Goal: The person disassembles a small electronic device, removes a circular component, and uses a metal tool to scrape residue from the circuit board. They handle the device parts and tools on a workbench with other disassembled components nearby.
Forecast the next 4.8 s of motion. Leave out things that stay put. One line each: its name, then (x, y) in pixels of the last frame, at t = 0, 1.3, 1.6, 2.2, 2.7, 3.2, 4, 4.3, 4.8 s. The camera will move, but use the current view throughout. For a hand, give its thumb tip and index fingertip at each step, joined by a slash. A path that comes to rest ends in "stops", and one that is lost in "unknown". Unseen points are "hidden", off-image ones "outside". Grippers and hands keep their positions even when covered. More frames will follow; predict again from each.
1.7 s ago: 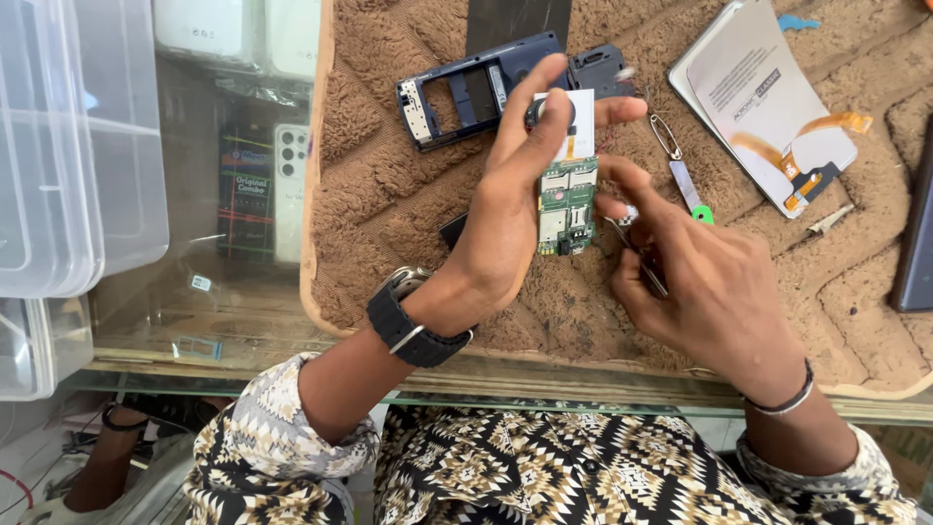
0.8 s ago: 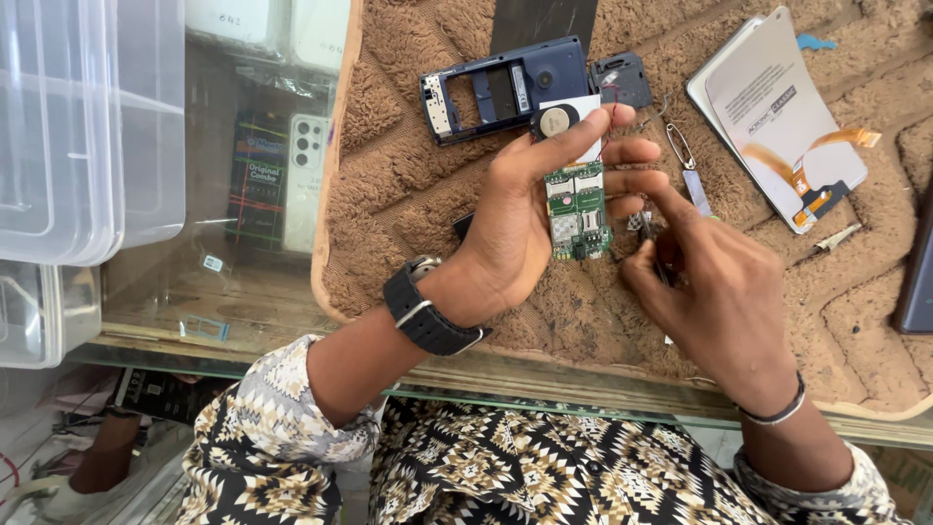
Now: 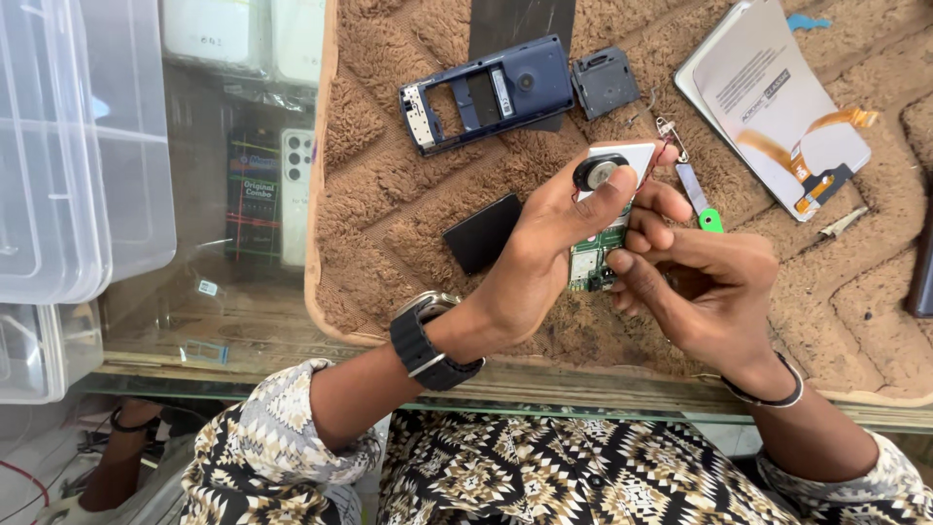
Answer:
green phone circuit board with white screen and wired speaker: (605, 219) (619, 221) (619, 219) (617, 217) (592, 220) (582, 211) (598, 208) (622, 215) (636, 204)
left hand: (609, 179)/(661, 164) (643, 257)/(664, 169) (639, 251)/(660, 167) (641, 239)/(665, 162) (633, 259)/(643, 159) (634, 241)/(624, 154) (639, 234)/(637, 165) (634, 207)/(675, 157) (654, 239)/(654, 142)
right hand: (624, 253)/(621, 260) (615, 271)/(627, 261) (612, 272)/(630, 266) (616, 272)/(634, 266) (603, 275)/(629, 254) (613, 279)/(621, 257) (610, 274)/(612, 251) (644, 278)/(628, 255) (700, 229)/(691, 212)

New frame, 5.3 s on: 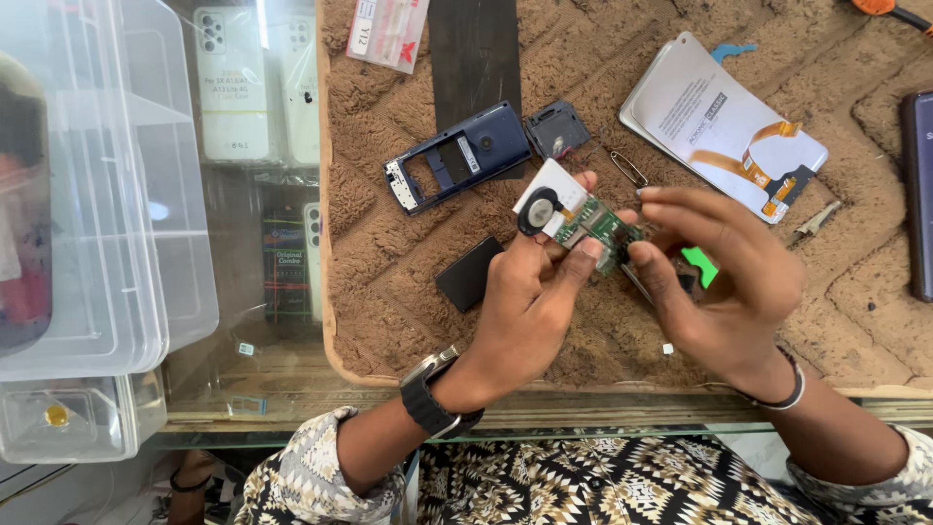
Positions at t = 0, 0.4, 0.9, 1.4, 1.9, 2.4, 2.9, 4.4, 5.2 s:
green phone circuit board with white screen and wired speaker: (580, 220) (599, 237) (602, 244) (518, 197) (521, 199) (528, 212) (520, 213) (513, 213) (524, 216)
left hand: (596, 244)/(589, 173) (612, 268)/(621, 203) (605, 271)/(611, 243) (544, 197)/(540, 146) (553, 196)/(553, 154) (560, 211)/(562, 174) (547, 211)/(550, 173) (538, 210)/(541, 183) (528, 190)/(558, 169)
right hand: (631, 243)/(644, 209) (639, 264)/(629, 241) (632, 276)/(631, 264) (659, 226)/(653, 211) (619, 271)/(604, 234) (636, 248)/(613, 214) (622, 238)/(623, 200) (609, 246)/(625, 191) (702, 176)/(671, 182)

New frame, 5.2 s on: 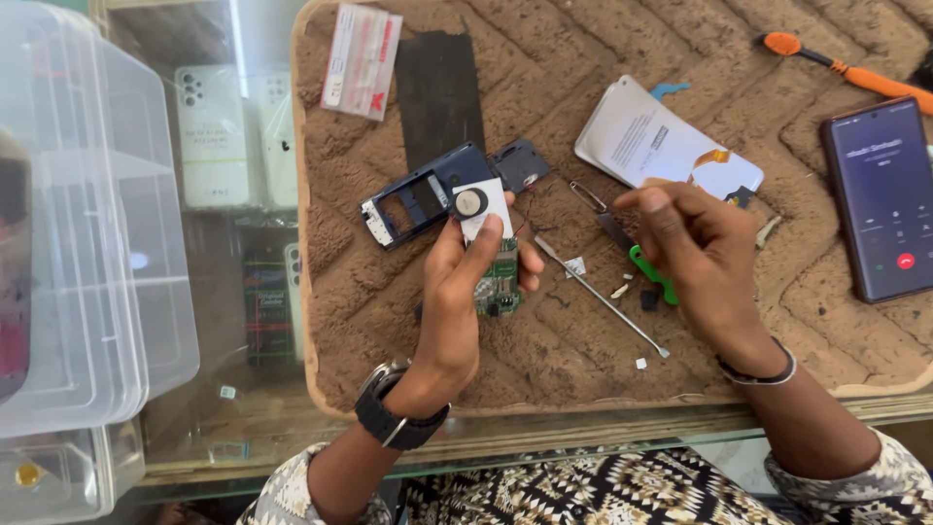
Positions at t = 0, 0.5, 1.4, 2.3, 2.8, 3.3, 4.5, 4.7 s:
green phone circuit board with white screen and wired speaker: (490, 245) (485, 245) (484, 241) (481, 239) (485, 232) (479, 230) (479, 238) (472, 231)
left hand: (490, 221)/(519, 200) (487, 218)/(515, 205) (490, 220)/(513, 198) (484, 217)/(506, 200) (496, 215)/(510, 191) (500, 219)/(506, 190) (495, 220)/(509, 194) (483, 214)/(495, 200)
right hand: (650, 199)/(625, 206) (584, 244)/(587, 190) (574, 249)/(542, 214) (573, 250)/(548, 226) (577, 230)/(551, 199) (581, 215)/(569, 189) (601, 208)/(586, 185) (581, 239)/(571, 214)

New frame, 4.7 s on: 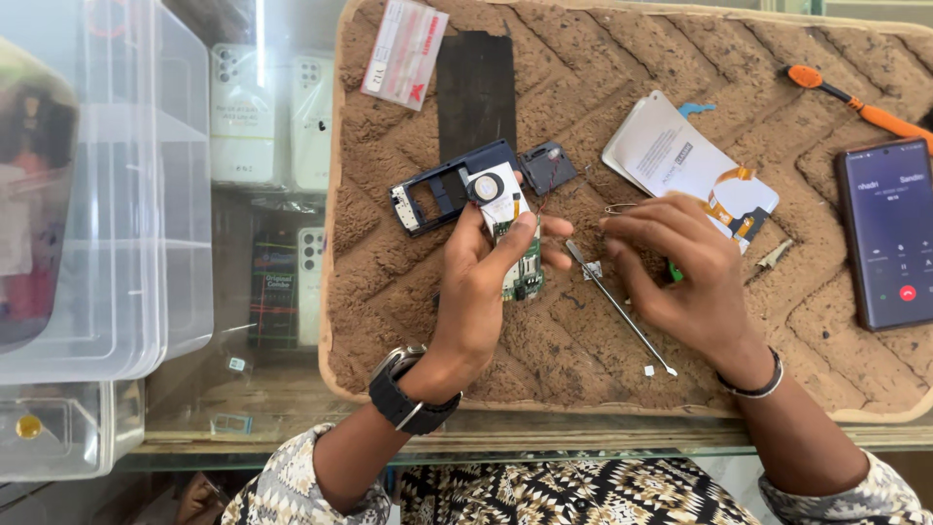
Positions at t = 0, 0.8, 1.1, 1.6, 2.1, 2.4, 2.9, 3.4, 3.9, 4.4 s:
green phone circuit board with white screen and wired speaker: (510, 230) (522, 231) (536, 226) (544, 228) (548, 230) (547, 230) (547, 232) (542, 233) (533, 231) (530, 222)
metal pry tool: (620, 308) (612, 291) (605, 296) (605, 306) (613, 308) (608, 308) (614, 310) (634, 297) (693, 255) (644, 297)
left hand: (525, 214)/(534, 202) (528, 214)/(546, 199) (545, 244)/(545, 188) (562, 266)/(547, 189) (572, 259)/(552, 194) (571, 263)/(552, 193) (574, 265)/(556, 206) (572, 259)/(550, 198) (562, 260)/(520, 170) (550, 249)/(520, 161)
right hand: (614, 248)/(608, 222) (603, 287)/(597, 256) (596, 289)/(592, 260) (587, 291)/(583, 259) (588, 290)/(584, 269) (593, 296)/(597, 281) (592, 301)/(599, 284) (622, 273)/(629, 260) (694, 198)/(710, 188) (622, 263)/(608, 246)

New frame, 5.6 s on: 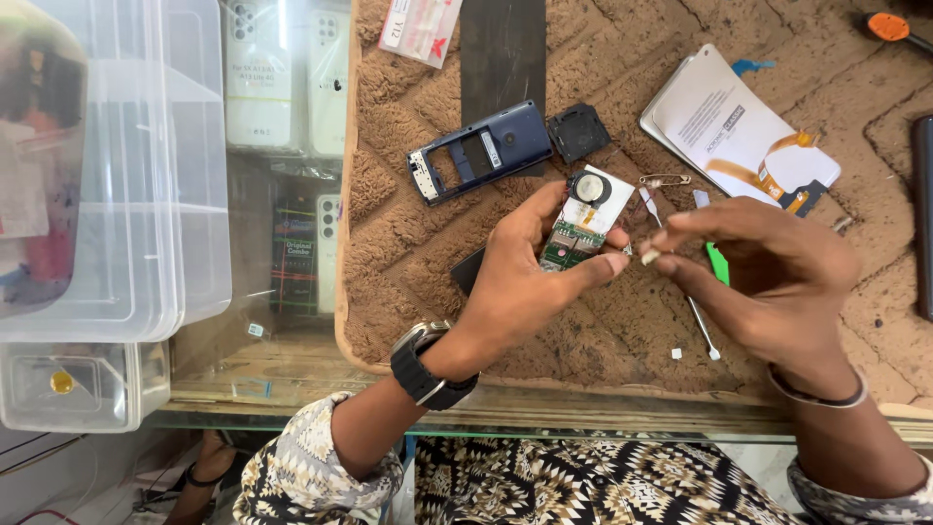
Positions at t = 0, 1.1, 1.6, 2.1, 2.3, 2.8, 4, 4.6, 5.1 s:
green phone circuit board with white screen and wired speaker: (582, 226) (603, 245) (617, 248) (618, 244) (609, 240) (617, 242) (612, 253) (610, 250) (563, 224)
small cream-colored scrap: (649, 257) (623, 243) (627, 248) (628, 241) (629, 238) hidden (623, 250) hidden hidden
left hand: (619, 261)/(608, 209) (609, 264)/(609, 201) (622, 276)/(628, 201) (619, 277)/(621, 196) (615, 262)/(613, 181) (617, 272)/(618, 172) (622, 273)/(623, 197) (615, 271)/(613, 184) (608, 253)/(583, 177)
right hand: (666, 261)/(675, 219) (636, 252)/(661, 226) (641, 254)/(665, 224) (645, 245)/(675, 202) (646, 249)/(678, 204) (640, 253)/(665, 199) (630, 251)/(658, 180) (649, 257)/(682, 209) (750, 198)/(793, 158)

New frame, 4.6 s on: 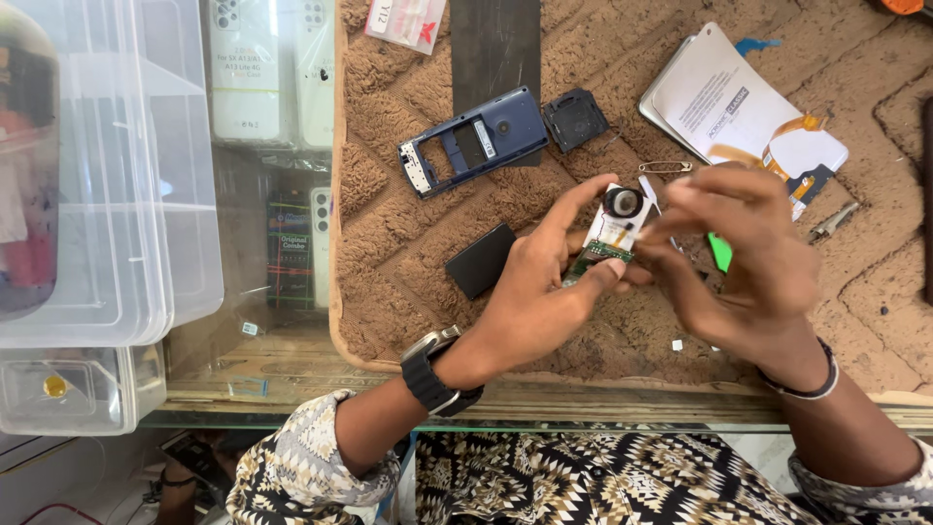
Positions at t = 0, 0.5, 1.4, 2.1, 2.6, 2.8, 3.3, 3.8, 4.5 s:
green phone circuit board with white screen and wired speaker: (609, 241) (560, 215) (601, 254) (553, 277) (548, 277) (553, 284) (573, 326) (568, 320) (563, 268)
left hand: (615, 262)/(612, 173) (607, 244)/(581, 167) (603, 232)/(641, 196) (530, 192)/(605, 168) (519, 184)/(623, 170) (537, 202)/(634, 177) (565, 229)/(693, 256) (618, 260)/(670, 224) (633, 269)/(642, 224)
right hand: (649, 247)/(682, 197) (752, 184)/(796, 142) (661, 247)/(682, 238) (611, 320)/(610, 301) (665, 242)/(660, 198) (669, 239)/(654, 183) (647, 276)/(621, 238) (684, 249)/(687, 199) (665, 253)/(645, 192)

